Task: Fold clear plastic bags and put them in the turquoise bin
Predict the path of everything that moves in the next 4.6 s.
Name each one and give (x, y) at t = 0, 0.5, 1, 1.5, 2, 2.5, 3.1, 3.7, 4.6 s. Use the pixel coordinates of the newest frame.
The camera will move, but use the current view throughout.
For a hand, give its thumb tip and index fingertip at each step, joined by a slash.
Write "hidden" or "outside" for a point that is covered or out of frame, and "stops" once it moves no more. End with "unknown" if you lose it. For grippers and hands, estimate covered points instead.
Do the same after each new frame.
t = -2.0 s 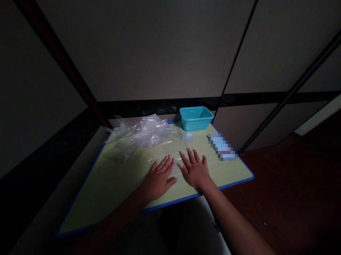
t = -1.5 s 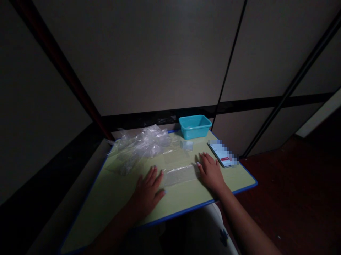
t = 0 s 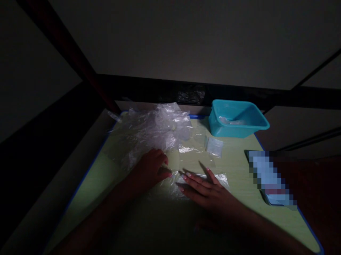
clear plastic bag: (178, 186) (183, 186) (183, 183) (183, 180) (179, 181) (176, 181) (177, 180) (189, 180) (184, 177)
left hand: (171, 174)/(166, 167) (174, 179)/(167, 177) (168, 172)/(166, 170) (166, 171)/(164, 175) (165, 172)/(163, 174) (161, 173)/(158, 179) (172, 202)/(176, 165) (175, 193)/(178, 163) (173, 167)/(167, 164)
right hand: (197, 227)/(181, 189) (194, 214)/(183, 184) (194, 216)/(183, 183) (195, 212)/(183, 181) (193, 202)/(184, 181) (186, 198)/(178, 173) (182, 194)/(173, 173) (206, 177)/(202, 158) (215, 173)/(217, 170)

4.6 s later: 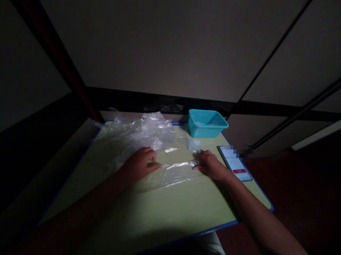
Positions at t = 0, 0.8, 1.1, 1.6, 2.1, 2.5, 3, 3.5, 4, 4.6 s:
clear plastic bag: (170, 174) (173, 174) (173, 174) (179, 173) (183, 175) (186, 171) (186, 172) (186, 170) (186, 174) (173, 184)
left hand: (160, 164)/(154, 163) (165, 179)/(162, 177) (165, 173)/(166, 173) (169, 181)/(183, 181) (168, 184)/(183, 184) (173, 216)/(187, 185) (175, 219)/(187, 184) (175, 218)/(187, 185) (176, 214)/(186, 185) (161, 163)/(160, 166)
right hand: (196, 167)/(198, 165) (198, 165)/(200, 163) (198, 165)/(200, 164) (198, 162)/(201, 162) (204, 165)/(208, 165) (204, 158)/(207, 158) (194, 160)/(190, 154) (189, 187)/(187, 156) (185, 181)/(177, 162) (184, 184)/(172, 166)

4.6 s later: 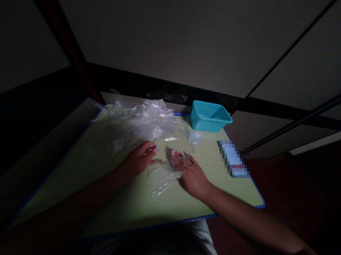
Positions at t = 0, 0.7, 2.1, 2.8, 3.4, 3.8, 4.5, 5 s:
clear plastic bag: (169, 172) (168, 173) (164, 179) (166, 177) (172, 175) (172, 173) (171, 172) (165, 177)
left hand: (160, 150)/(158, 153) (164, 163)/(164, 166) (157, 177)/(164, 164) (165, 195)/(166, 164) (168, 185)/(175, 164) (175, 197)/(179, 172) (169, 214)/(182, 179) (165, 181)/(166, 166)
right hand: (181, 173)/(170, 154) (183, 173)/(170, 155) (184, 175)/(165, 161) (183, 174)/(166, 160) (180, 174)/(171, 157) (181, 176)/(176, 153) (186, 172)/(177, 152) (175, 179)/(170, 159)

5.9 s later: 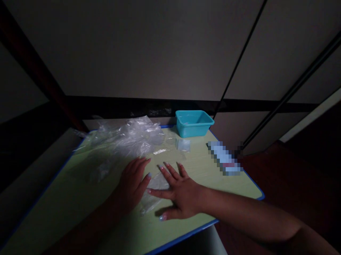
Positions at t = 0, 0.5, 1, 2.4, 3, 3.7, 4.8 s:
clear plastic bag: (155, 191) (159, 181) (163, 177) (166, 176) (168, 176) (169, 173) (169, 171)
left hand: (146, 176)/(151, 161) (139, 176)/(146, 158) (152, 184)/(157, 171) (160, 200)/(168, 190) (161, 201)/(168, 190) (163, 199)/(169, 190) (163, 205)/(172, 187)
right hand: (162, 226)/(149, 192) (151, 232)/(136, 198) (171, 166)/(170, 163) (173, 174)/(177, 173) (174, 171)/(177, 170) (172, 169)/(176, 164) (172, 168)/(174, 159)

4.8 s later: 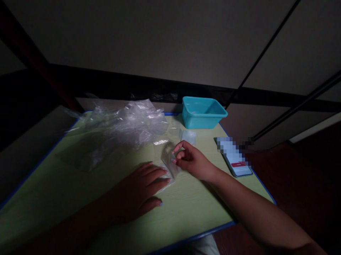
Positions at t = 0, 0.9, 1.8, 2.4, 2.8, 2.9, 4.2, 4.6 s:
clear plastic bag: (169, 166) (168, 172) (161, 178) (156, 180) (162, 179) (161, 179) (160, 179) (160, 174)
left hand: (160, 202)/(171, 183) (161, 203)/(171, 184) (158, 192)/(162, 185) (157, 166)/(155, 173) (154, 168)/(152, 172) (153, 168)/(151, 172) (154, 180)/(164, 161) (161, 218)/(175, 176)
right hand: (173, 164)/(176, 153) (164, 171)/(168, 159) (161, 178)/(157, 162) (157, 187)/(150, 153) (166, 182)/(157, 167) (167, 192)/(159, 167) (168, 238)/(154, 193) (163, 238)/(153, 194)

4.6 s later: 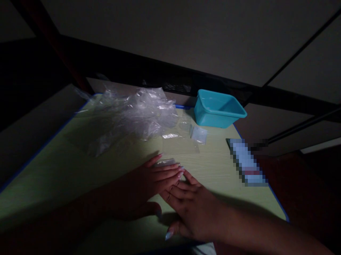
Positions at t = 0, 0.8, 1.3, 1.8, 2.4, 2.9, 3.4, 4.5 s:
clear plastic bag: (167, 170) (168, 178) (169, 174) (169, 174) (169, 173) (165, 178) (176, 167) (209, 101)
left hand: (167, 218)/(184, 176) (166, 205)/(178, 160) (164, 214)/(181, 184) (159, 221)/(181, 184) unknown
right hand: (165, 237)/(158, 190) (174, 199)/(169, 170) (179, 174)/(175, 148) (189, 152)/(186, 153) (183, 168)/(180, 176) (177, 178)/(177, 184) (183, 178)/(184, 173) (208, 92)/(211, 93)

